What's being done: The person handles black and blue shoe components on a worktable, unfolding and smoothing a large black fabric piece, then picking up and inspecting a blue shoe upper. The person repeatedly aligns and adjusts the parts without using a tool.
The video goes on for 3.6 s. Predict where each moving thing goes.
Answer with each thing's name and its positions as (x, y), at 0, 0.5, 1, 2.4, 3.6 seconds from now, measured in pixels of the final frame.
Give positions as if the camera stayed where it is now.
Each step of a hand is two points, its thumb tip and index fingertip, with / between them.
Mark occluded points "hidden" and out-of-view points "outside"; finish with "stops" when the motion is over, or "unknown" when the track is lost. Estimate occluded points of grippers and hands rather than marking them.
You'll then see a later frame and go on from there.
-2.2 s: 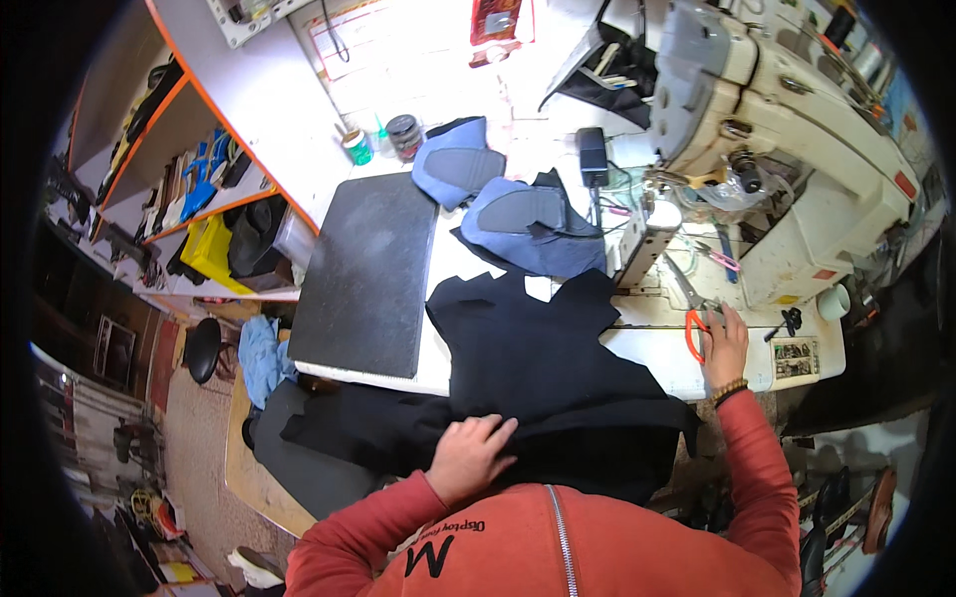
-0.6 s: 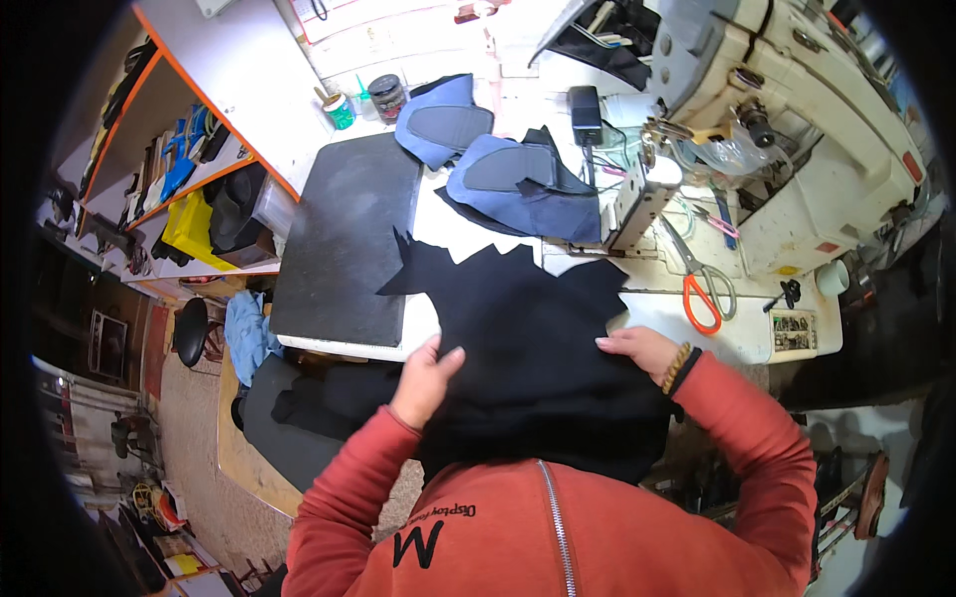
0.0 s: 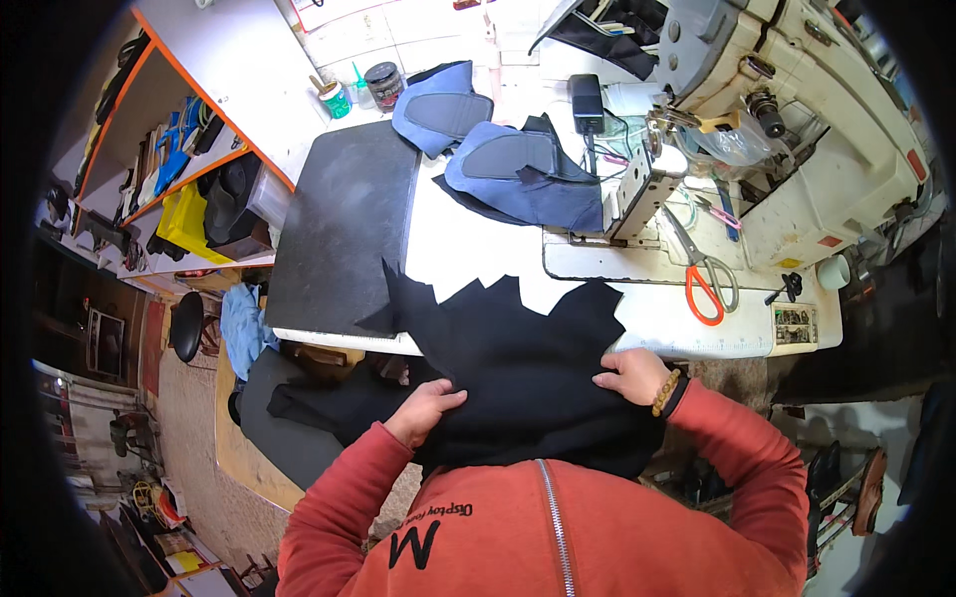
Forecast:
large black fabric piece: (515, 388) (533, 363) (533, 345) (499, 345) (498, 340)
left hand: (466, 387)/(474, 383) (477, 344)/(458, 310) (458, 289)/(402, 248) (435, 413)/(417, 391) (535, 348)/(527, 299)
right hand: (595, 377)/(611, 374) (606, 355)/(613, 357) (618, 319)/(638, 274) (533, 337)/(538, 276) (528, 338)/(536, 281)

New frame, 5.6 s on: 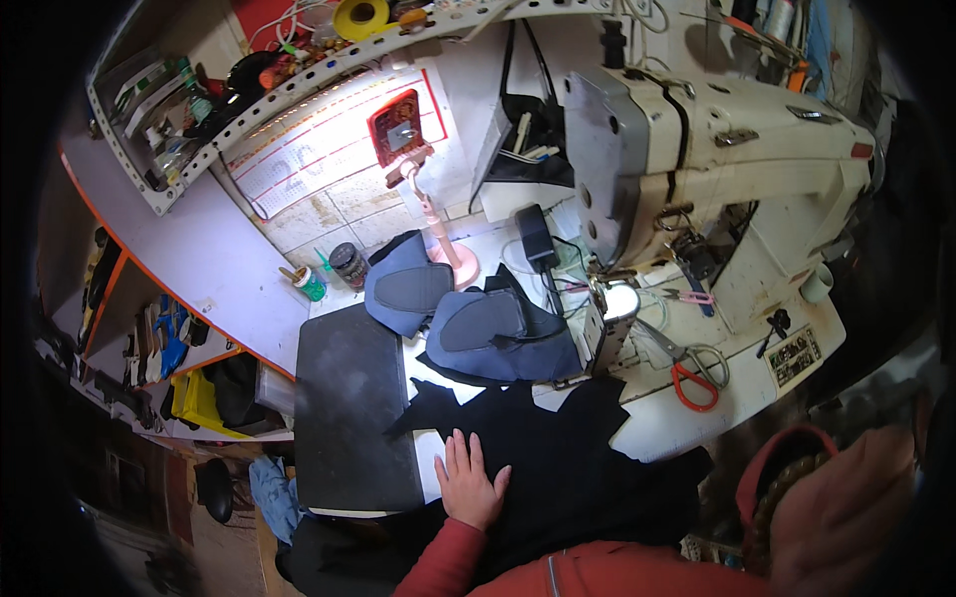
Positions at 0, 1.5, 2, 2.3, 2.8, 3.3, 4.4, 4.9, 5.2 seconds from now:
left hand: (507, 467)/(471, 435) (484, 484)/(469, 463) (478, 479)/(468, 478) (474, 478)/(466, 480) (469, 480)/(458, 469) (467, 493)/(470, 472) (492, 457)/(488, 452) (488, 460)/(485, 455) (495, 498)/(492, 485)

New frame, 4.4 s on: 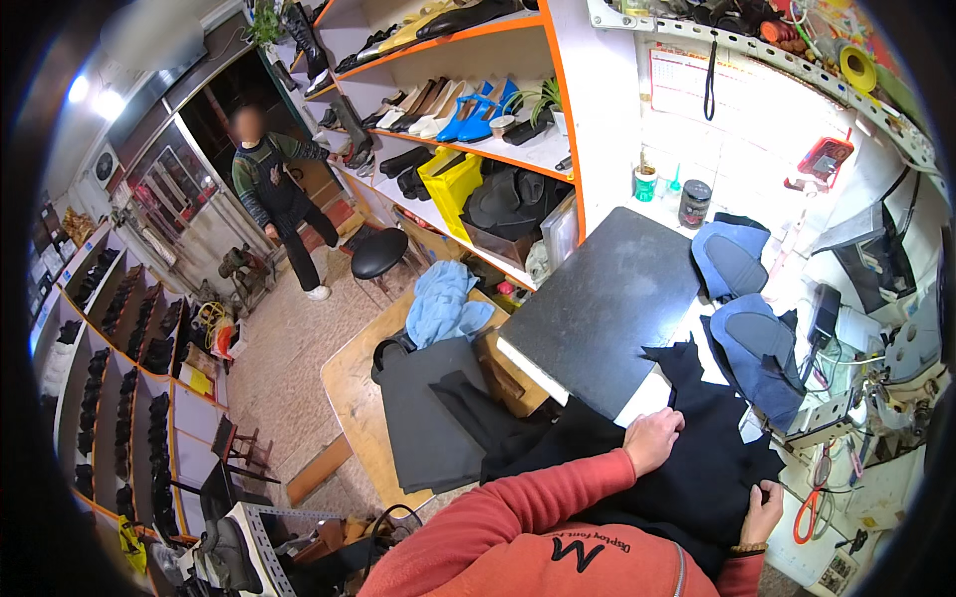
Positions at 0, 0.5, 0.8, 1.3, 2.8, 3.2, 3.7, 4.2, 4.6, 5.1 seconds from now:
large black fabric piece: (672, 475) (673, 478) (677, 482) (661, 478) (674, 479) (668, 481) (727, 498) (785, 568) (780, 582) (722, 517)
left hand: (675, 433)/(676, 427) (670, 433)/(671, 427) (685, 465)/(697, 454) outside (661, 418)/(676, 383) (644, 452)/(638, 427) (674, 426)/(666, 420) (844, 258)/(820, 188) unknown
right hand: (756, 490)/(762, 487) (750, 495)/(754, 490) (728, 498)/(742, 484) (726, 501)/(735, 484) (734, 500)/(753, 481) (725, 508)/(729, 520) (795, 534)/(798, 551) unknown

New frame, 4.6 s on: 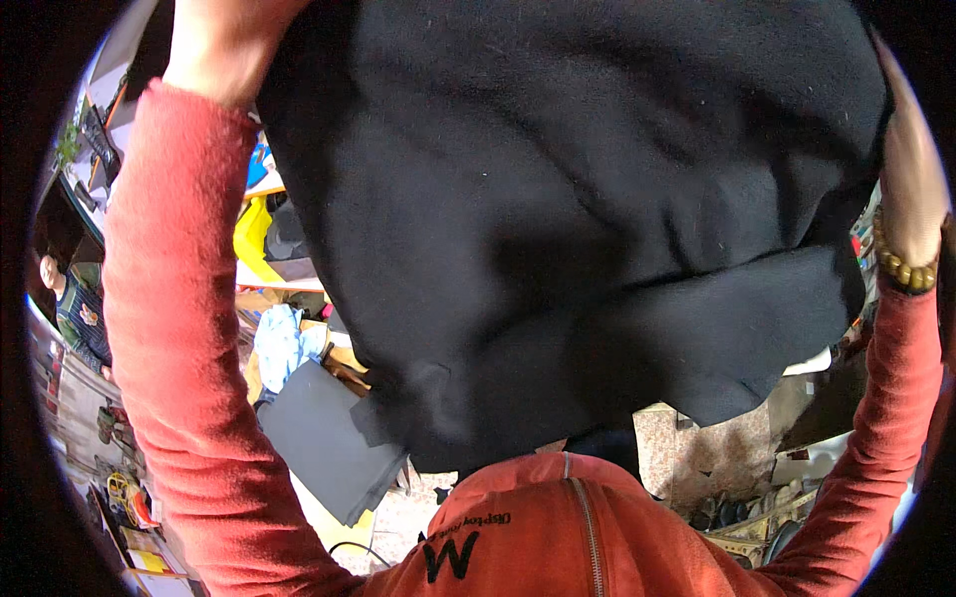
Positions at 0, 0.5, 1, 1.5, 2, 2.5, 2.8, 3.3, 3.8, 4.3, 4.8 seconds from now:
large black fabric piece: (568, 224) (550, 299) (547, 327) (550, 361) (510, 390) (515, 389) (595, 338) (588, 338) (559, 330) (531, 340) (537, 349)
left hand: outside (472, 105)/(458, 83) (541, 209)/(541, 188) (468, 191)/(466, 178) (372, 371)/(365, 333) (345, 341)/(318, 298) (461, 238)/(446, 200) (397, 262)/(375, 233) (351, 301)/(351, 294) (366, 316)/(354, 312) (506, 375)/(492, 348)
right hand: (818, 62)/(806, 29) (621, 142)/(602, 131) (625, 376)/(613, 302) (676, 506)/(676, 484) (617, 389)/(618, 363) (660, 378)/(663, 369) (765, 364)/(767, 368) (754, 385)/(765, 375) (798, 361)/(795, 360) (765, 360)/(785, 343) (545, 311)/(560, 276)

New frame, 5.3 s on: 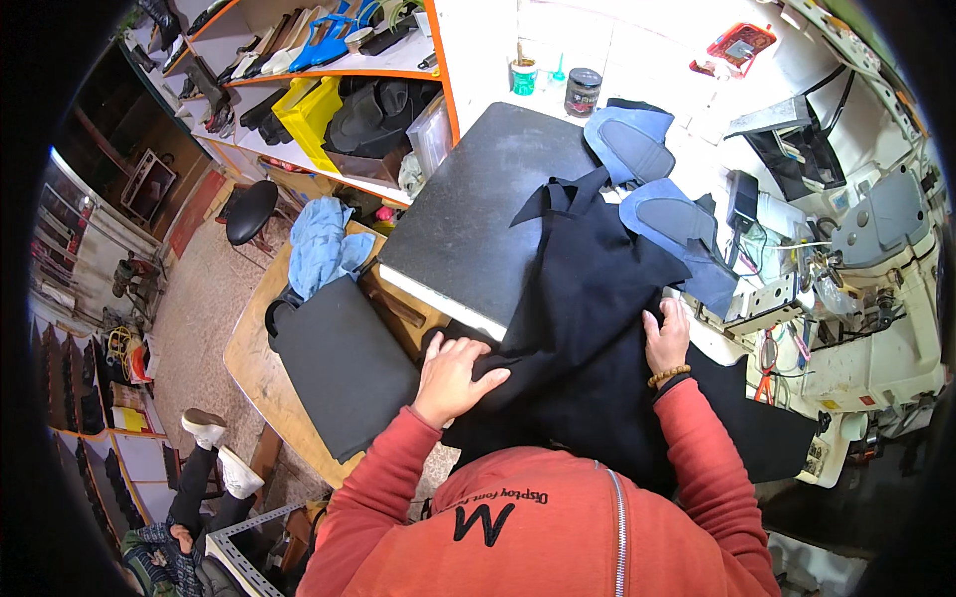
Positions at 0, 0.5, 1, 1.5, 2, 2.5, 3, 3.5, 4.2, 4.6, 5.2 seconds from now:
large black fabric piece: (590, 366) (595, 396) (551, 360) (567, 324) (587, 335) (619, 345) (625, 367) (658, 385) (599, 379) (577, 373) (618, 378)
left hand: (506, 372)/(484, 351) (511, 452)/(506, 391) (377, 324)/(370, 313) (458, 268)/(443, 232) (485, 301)/(477, 260) (605, 378)/(619, 339) (603, 372)/(614, 333) (649, 341)/(645, 290) (472, 193)/(458, 191) (463, 204)/(449, 202) (427, 227)/(417, 195)
right hand: (644, 314)/(658, 307) (650, 312)/(661, 308) (652, 307)/(663, 305) (668, 308)/(680, 302) (673, 359)/(688, 351) (707, 390)/(720, 381) (722, 415)/(733, 413) (711, 394)/(719, 385) (672, 452)/(703, 436) (675, 438)/(681, 426) (765, 365)/(771, 365)

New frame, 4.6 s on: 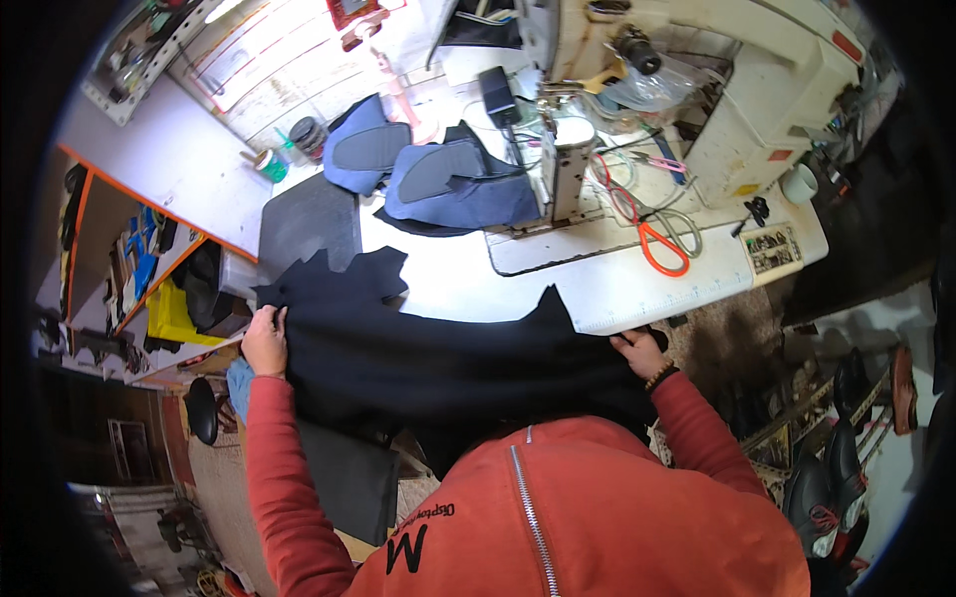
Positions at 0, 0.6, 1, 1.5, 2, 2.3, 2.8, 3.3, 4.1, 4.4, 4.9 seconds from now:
large black fabric piece: (448, 366) (460, 354) (488, 353) (495, 350) (413, 354) stops
blue shoe upper: (456, 187) (456, 187) (456, 187) (456, 187) (456, 187) (435, 185) (432, 356) (525, 343) (561, 335) (562, 326) (543, 328)
left hand: (282, 308)/(274, 315) (279, 342)/(254, 327) (336, 311)/(308, 286) (333, 305)/(309, 284) (460, 372)/(433, 330) (486, 381)/(462, 343) (417, 355)/(425, 327) (443, 358)/(419, 313) (486, 366)/(504, 331) (474, 359)/(487, 320) (515, 421)/(520, 392)
right hand: (611, 341)/(611, 325) (623, 219)/(630, 214) (612, 268)/(618, 235) (592, 315)/(596, 277) (518, 263)/(511, 229) (463, 189)/(456, 181) (493, 318)/(483, 304) (589, 295)/(551, 292) (577, 328)/(565, 300) (571, 302)/(563, 292) (565, 305)/(564, 290)

